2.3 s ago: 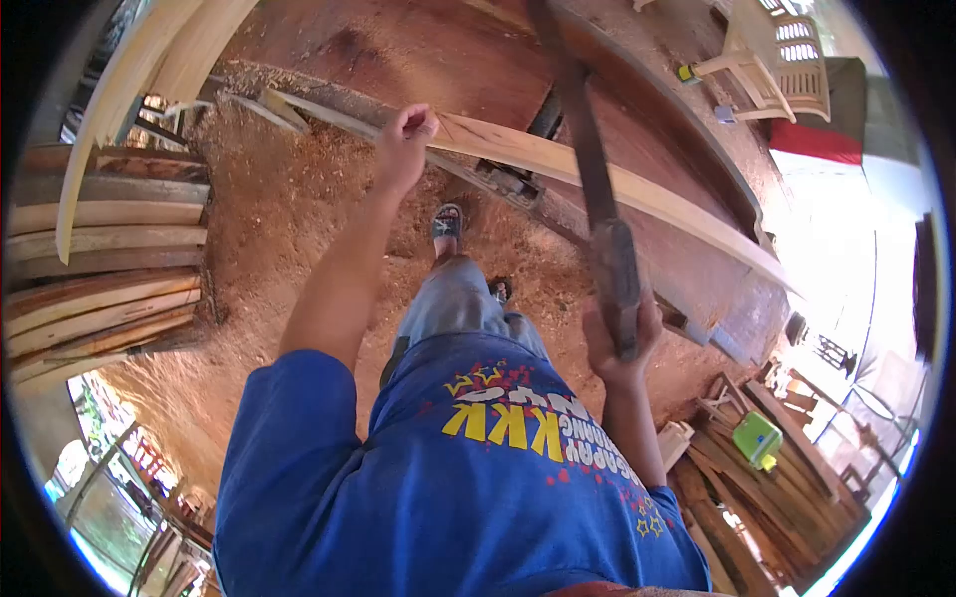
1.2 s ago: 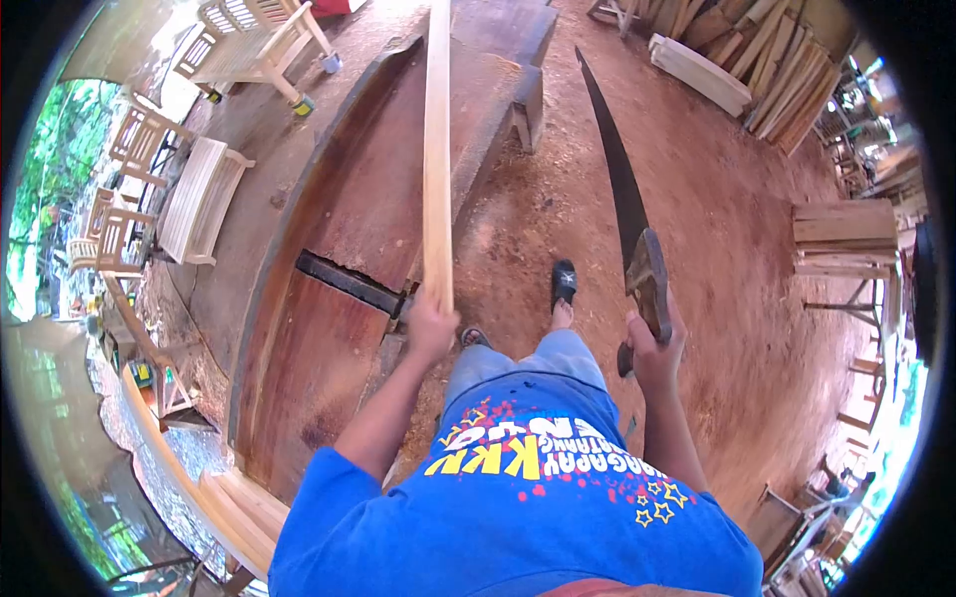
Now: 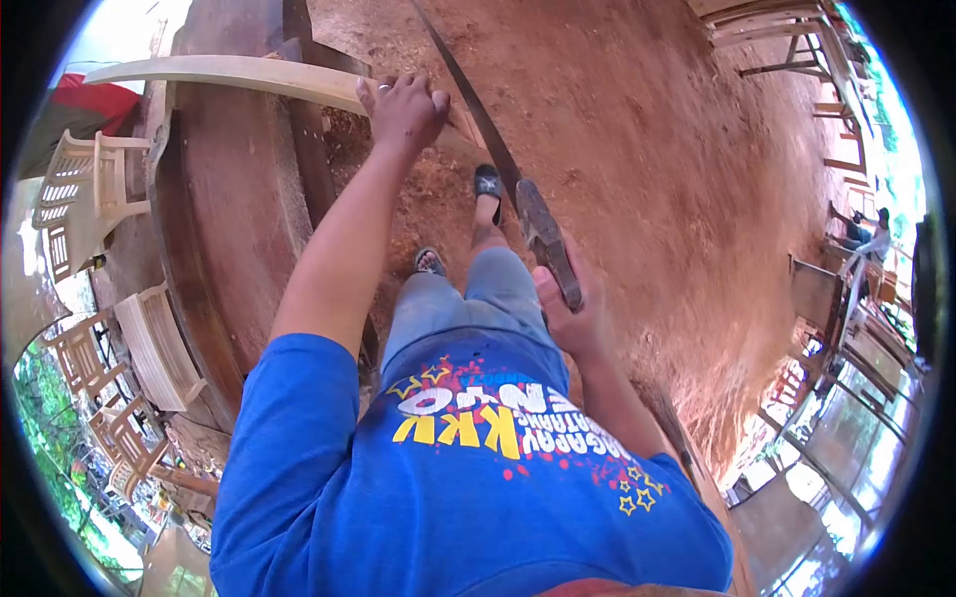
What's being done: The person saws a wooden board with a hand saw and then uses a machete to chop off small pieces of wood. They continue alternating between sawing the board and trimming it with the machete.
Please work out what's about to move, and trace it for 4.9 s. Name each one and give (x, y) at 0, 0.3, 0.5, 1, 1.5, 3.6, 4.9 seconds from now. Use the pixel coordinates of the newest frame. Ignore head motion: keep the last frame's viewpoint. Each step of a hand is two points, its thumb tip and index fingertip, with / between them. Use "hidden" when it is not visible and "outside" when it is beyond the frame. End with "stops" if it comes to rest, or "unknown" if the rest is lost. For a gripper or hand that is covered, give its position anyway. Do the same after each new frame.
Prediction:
hand saw with wooden handle: (505, 164) (505, 191) (514, 210) (539, 280) (511, 203) hidden (509, 262)
long pale wooden board: (276, 76) (286, 80) (290, 82) (330, 119) (222, 113) hidden (336, 110)
right hand: (539, 277)/(554, 234) (530, 292)/(549, 249) (535, 304)/(551, 264) (555, 370)/(574, 334) (516, 265)/(535, 231) unknown

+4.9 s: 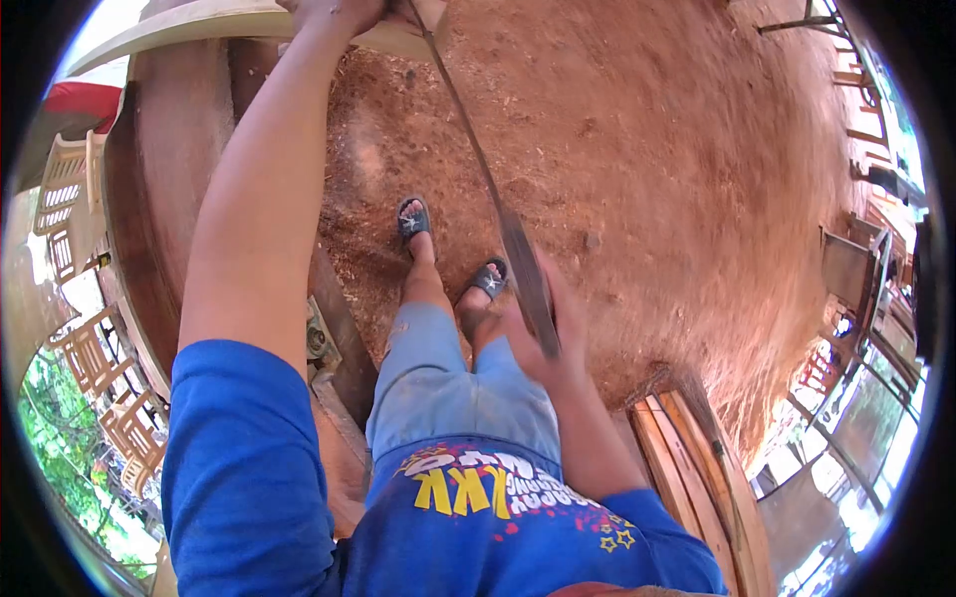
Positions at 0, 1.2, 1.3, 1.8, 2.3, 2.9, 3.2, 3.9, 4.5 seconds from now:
hand saw with wooden handle: (488, 182) (456, 90) (452, 84) (473, 130) (500, 209) (452, 101) (639, 118) outside (195, 407)
long pale wooden board: (246, 18) (256, 11) (248, 15) (241, 38) (241, 36) (215, 14) (195, 15) (139, 94) (179, 294)
left hand: outside outside (378, 1)/outside outside outside outside outside/(359, 9) (259, 161)/(213, 176) (332, 431)/(315, 431)
right hand: (512, 306)/(534, 247) (473, 182)/(488, 124) (472, 191)/(491, 124) (490, 215)/(501, 171) (518, 333)/(533, 297) (477, 246)/(513, 171) (630, 355)/(666, 306) outside (317, 294)/(235, 292)

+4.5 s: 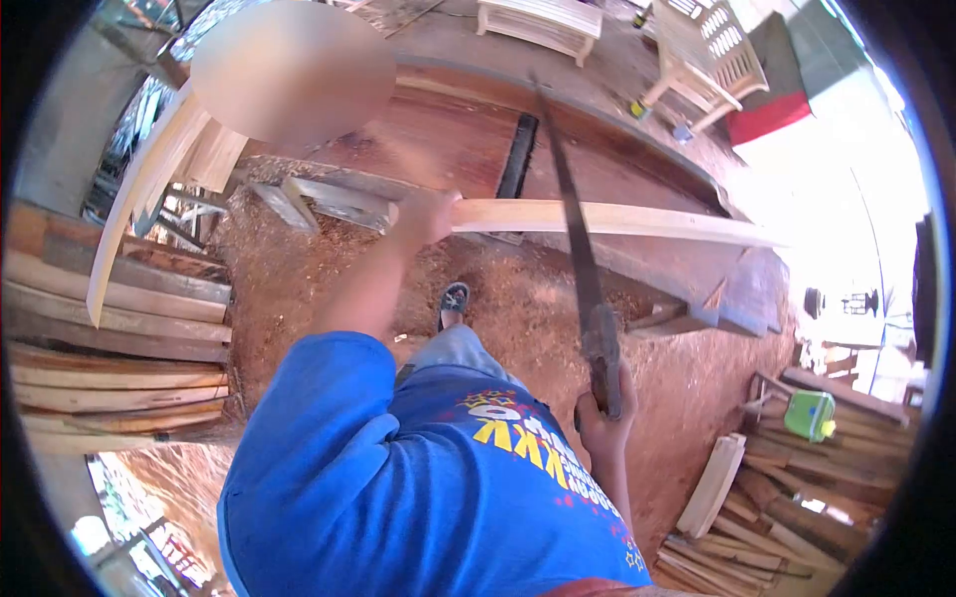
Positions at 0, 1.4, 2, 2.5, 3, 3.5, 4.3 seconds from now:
hand saw with wooden handle: (581, 254) (477, 272) (370, 161) (476, 276) (391, 182) (441, 237) (411, 204)
long pale wooden board: (605, 219) (541, 187) (510, 180) (540, 190) (530, 189) (517, 187) (513, 185)
left hand: (452, 218)/(456, 200) (372, 164)/(366, 171) (363, 153)/(361, 155) (352, 157)/(348, 152) (361, 153)/(347, 151) (356, 151)/(350, 147) (361, 148)/(356, 146)
right hand: (588, 389)/(603, 353) (537, 359)/(542, 325) (392, 197)/(399, 176) (511, 339)/(516, 309) (398, 207)/(404, 191) (464, 282)/(468, 255) (425, 240)/(428, 219)

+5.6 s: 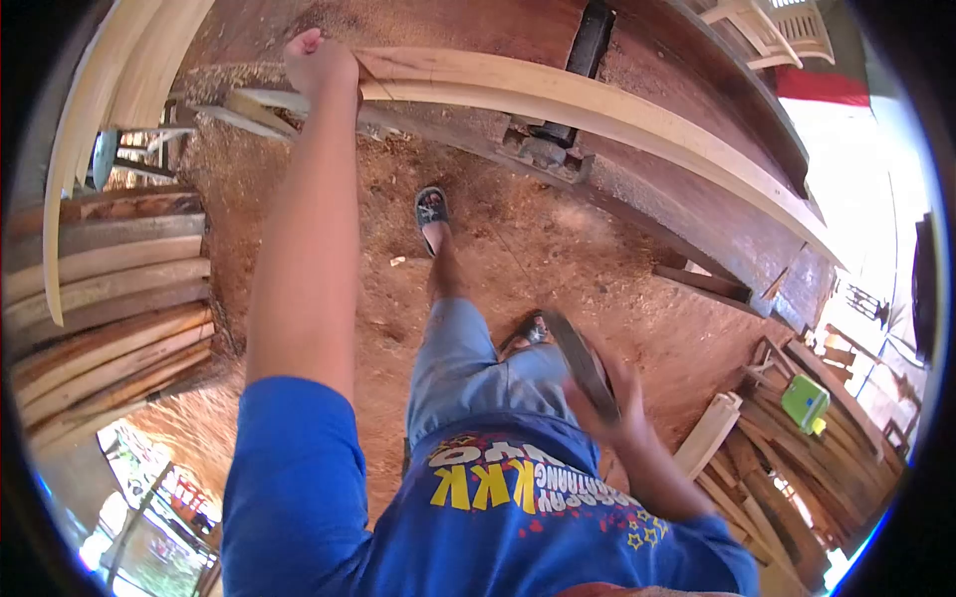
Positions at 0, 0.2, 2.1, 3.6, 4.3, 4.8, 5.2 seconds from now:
hand saw with wooden handle: (515, 279) (384, 90) (525, 246) (512, 258) (502, 253) (354, 60) (513, 251)
long pale wooden board: (612, 113) (617, 117) (584, 105) (607, 108) (612, 111) (610, 110) (600, 104)
right hand: (559, 370)/(573, 317) (434, 172)/(436, 119) (567, 378)/(576, 337) (561, 392)/(578, 343) (539, 370)/(559, 318) (386, 139)/(409, 110) (564, 385)/(578, 339)

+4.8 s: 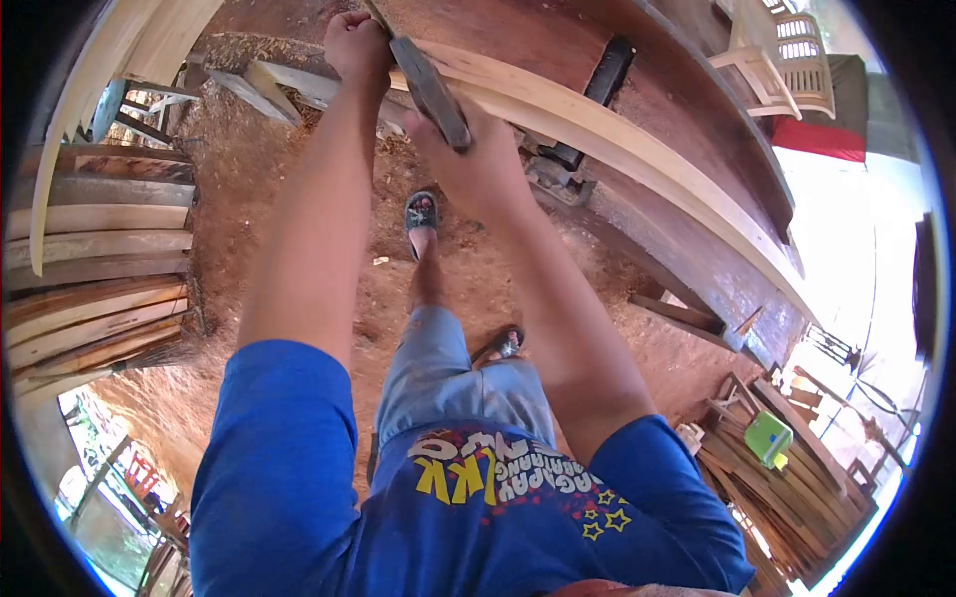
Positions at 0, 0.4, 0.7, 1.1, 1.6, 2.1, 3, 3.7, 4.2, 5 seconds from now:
hand saw with wooden handle: (403, 54) (514, 261) (405, 62) (519, 259) (431, 112) (421, 84) (374, 79) (421, 110) (400, 51) (416, 77)
long pale wooden board: (620, 142) (611, 135) (607, 134) (606, 135) (620, 142) (588, 121) (500, 25) (488, 19) (569, 99) (586, 116)
right hand: (421, 136)/(443, 112) (550, 393)/(566, 351) (416, 135)/(436, 105) (548, 389)/(561, 351) (451, 206)/(468, 172) (442, 178)/(460, 145) (439, 175)/(454, 115) (426, 169)/(453, 113) (424, 124)/(444, 97) (426, 151)/(441, 130)

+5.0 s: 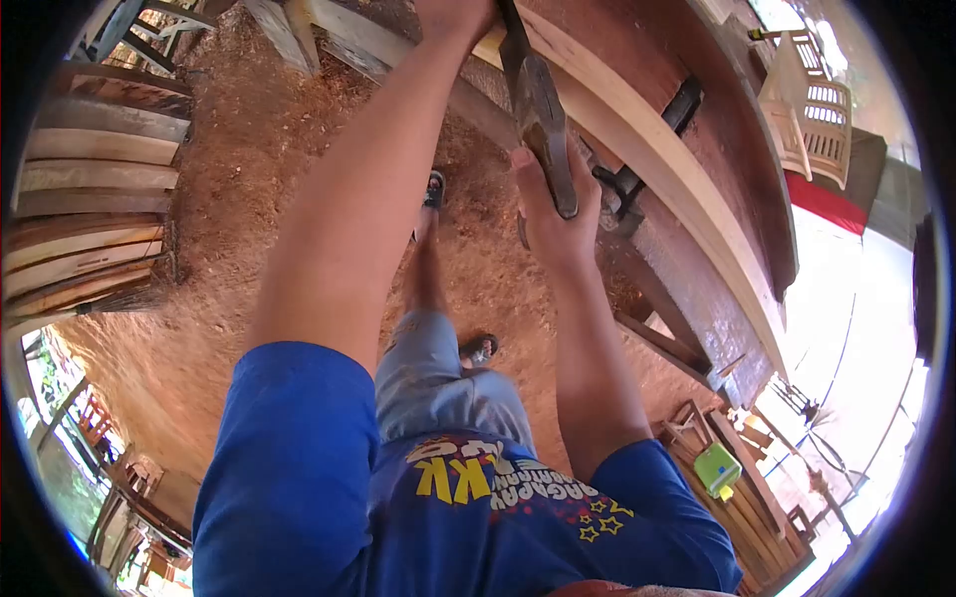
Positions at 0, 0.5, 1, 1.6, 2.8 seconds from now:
hand saw with wooden handle: (526, 67) (518, 109) (518, 98) (517, 84) (513, 238)
long pale wooden board: (669, 161) (657, 184) (659, 180) (662, 175) (669, 149)
right hand: (519, 158)/(532, 134) (517, 206)/(528, 178) unknown

